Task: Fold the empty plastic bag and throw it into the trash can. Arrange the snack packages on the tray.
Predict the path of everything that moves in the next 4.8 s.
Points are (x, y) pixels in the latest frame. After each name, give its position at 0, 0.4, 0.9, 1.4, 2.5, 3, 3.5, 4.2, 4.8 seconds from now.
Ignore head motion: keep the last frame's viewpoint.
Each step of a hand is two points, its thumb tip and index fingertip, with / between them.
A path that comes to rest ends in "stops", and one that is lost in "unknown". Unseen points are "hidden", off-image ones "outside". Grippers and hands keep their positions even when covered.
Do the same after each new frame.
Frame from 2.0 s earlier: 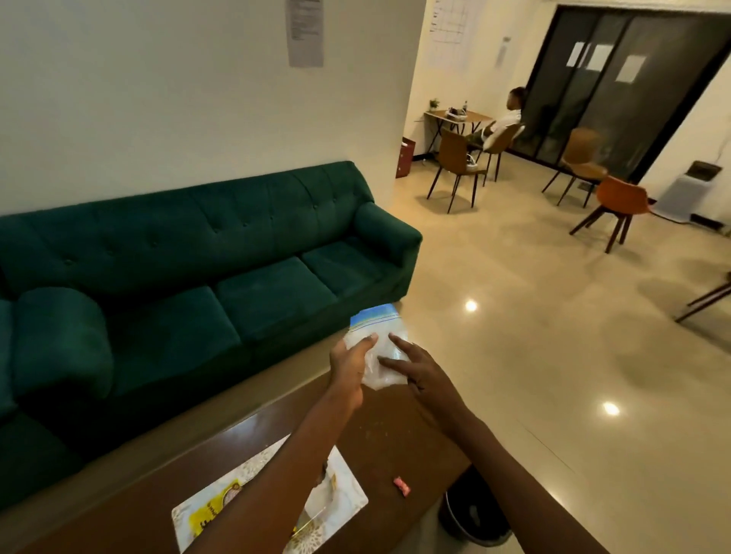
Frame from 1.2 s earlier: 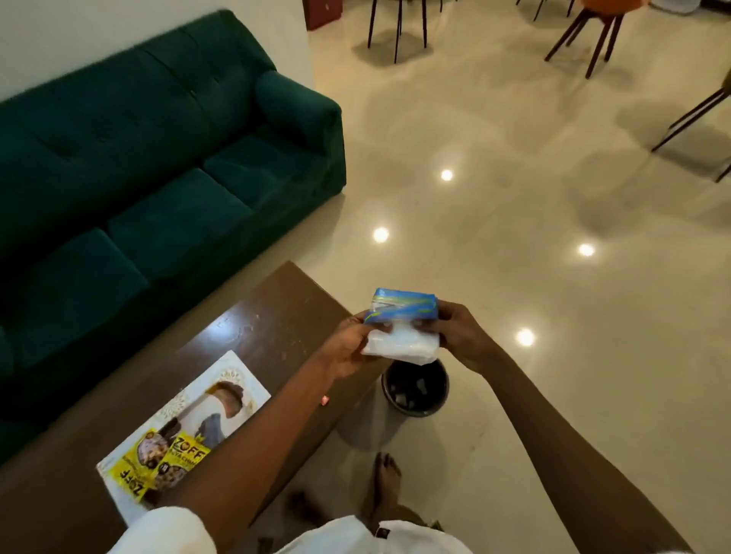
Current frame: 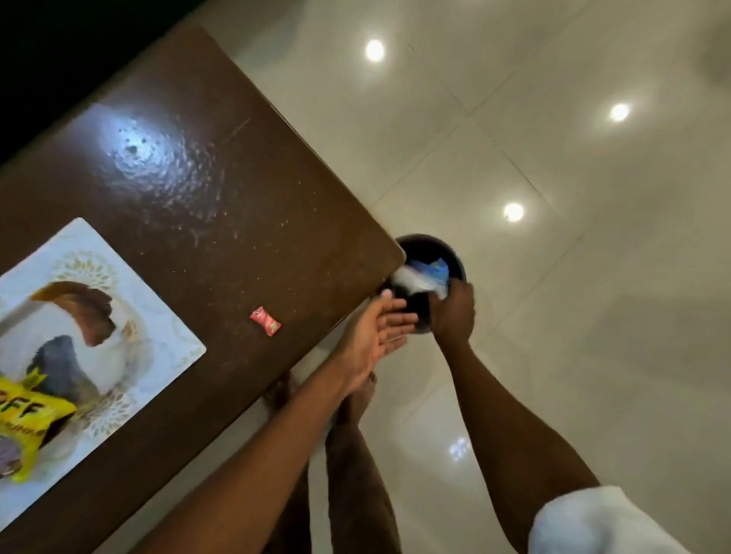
clear plastic bag with blue strip: (423, 278) (411, 294) (411, 294) hidden hidden hidden hidden hidden hidden
yellow snack packet: (25, 428) (25, 428) (25, 428) (25, 428) (25, 428) (25, 428) (52, 408) outside (8, 436)
left hand: (389, 298)/(408, 308) (390, 336)/(406, 337) (134, 432)/(164, 410) outside outside outside outside outside outside
right hand: (432, 297)/(448, 291) (432, 319)/(436, 321) (214, 375)/(225, 372) outside outside outside (5, 395)/(6, 389) outside outside

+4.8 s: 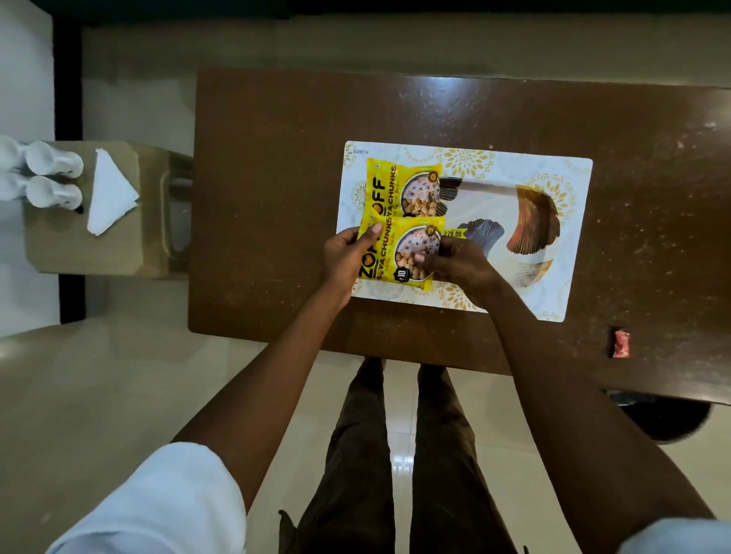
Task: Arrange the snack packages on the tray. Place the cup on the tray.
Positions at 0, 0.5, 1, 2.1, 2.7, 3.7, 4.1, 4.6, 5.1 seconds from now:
left hand: (380, 231)/(380, 236) (369, 222)/(370, 228) (367, 210)/(363, 214) (367, 246)/(362, 248) (372, 241)/(364, 240) outside unknown
right hand: (418, 261)/(419, 255) (433, 252)/(434, 252) (439, 246)/(439, 246) (428, 264)/(430, 265) (436, 260)/(437, 260) outside unknown

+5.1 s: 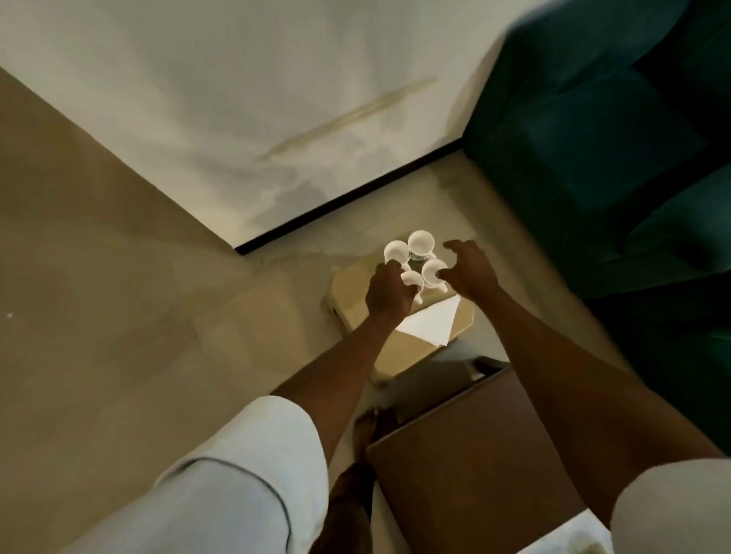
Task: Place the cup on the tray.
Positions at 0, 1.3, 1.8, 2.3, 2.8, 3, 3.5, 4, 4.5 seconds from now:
white cup: (412, 283) (540, 409) outside outside outside outside outside outside hidden
white cup: (434, 273) (559, 412) outside outside outside outside outside hidden hidden
left hand: (420, 287)/(401, 274) (561, 443)/(558, 405) outside outside outside outside outside outside unknown
right hand: (438, 276)/(447, 251) (563, 438)/(589, 419) outside outside outside outside outside outside unknown

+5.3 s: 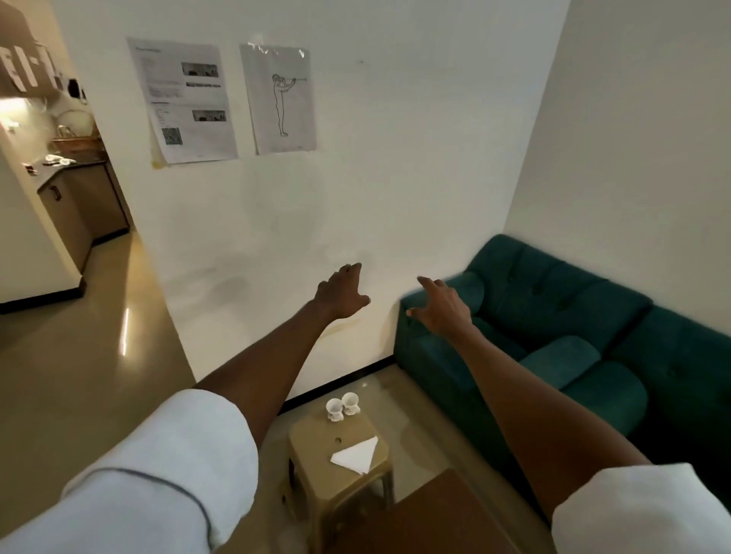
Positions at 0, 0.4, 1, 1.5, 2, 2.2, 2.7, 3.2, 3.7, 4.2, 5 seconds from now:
white cup: (335, 409) (335, 409) hidden hidden (362, 346) (387, 317) (696, 293) outside outside outside outside
white cup: (351, 403) (351, 403) (351, 403) (347, 404) (368, 344) (397, 314) outside outside outside outside outside
left hand: (366, 301)/(353, 268) (323, 348)/(315, 334) (345, 415)/(336, 398) (344, 405)/(337, 395) (361, 357)/(356, 348) (396, 313)/(390, 305) (723, 301)/(721, 274) outside outside outside outside
right hand: (401, 314)/(415, 280) (349, 339)/(358, 320) (347, 418)/(343, 393) (342, 411)/(343, 392) (359, 355)/(365, 342) (395, 313)/(405, 304) outside outside outside outside outside

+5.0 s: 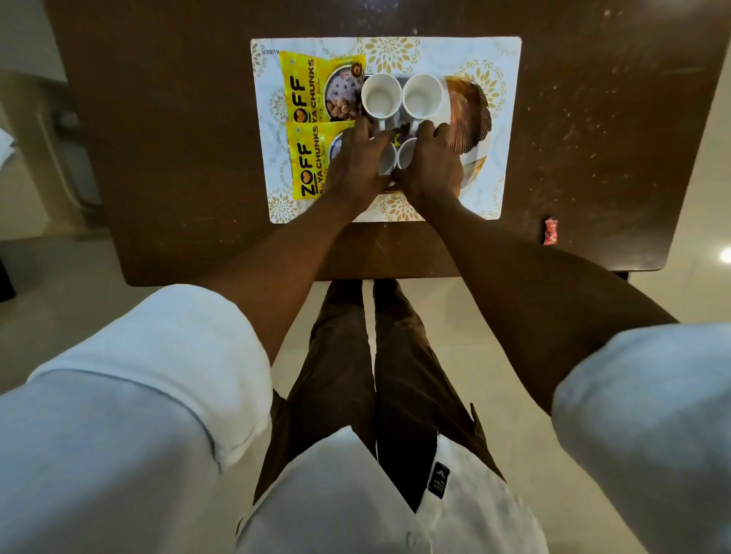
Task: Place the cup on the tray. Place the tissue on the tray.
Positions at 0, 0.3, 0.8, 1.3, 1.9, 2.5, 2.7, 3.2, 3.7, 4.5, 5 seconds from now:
folded white tissue: (6, 146) (6, 146) (6, 146) (6, 146) (6, 146) (6, 146) outside outside outside hidden hidden
left hand: (390, 178)/(389, 135) (387, 183)/(384, 125) (397, 147)/(358, 61) unknown
right hand: (399, 174)/(424, 138) (391, 173)/(424, 136) (427, 122)/(495, 40) unknown

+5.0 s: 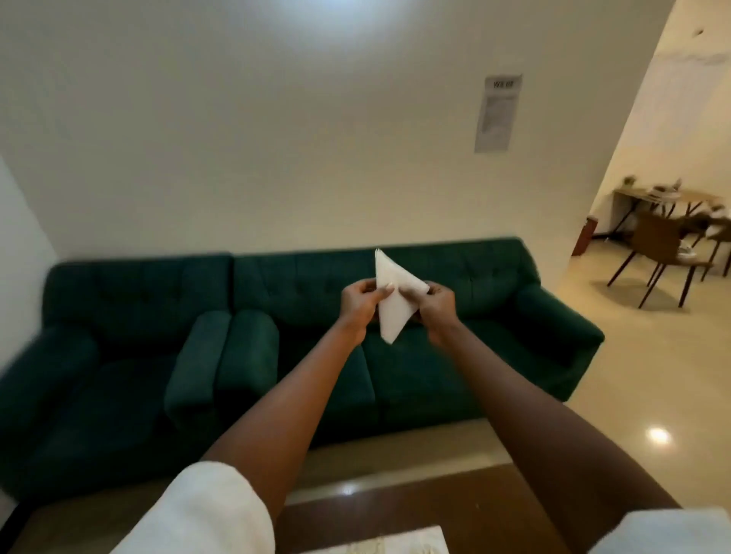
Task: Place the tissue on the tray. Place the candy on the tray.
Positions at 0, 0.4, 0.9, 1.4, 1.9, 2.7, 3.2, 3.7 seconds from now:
folded white tissue: (396, 295) (411, 430) outside outside stops
left hand: (394, 294)/(387, 292) (406, 450)/(401, 451) outside outside outside outside outside outside
right hand: (402, 293)/(409, 294) (418, 441)/(423, 443) outside outside outside outside outside outside

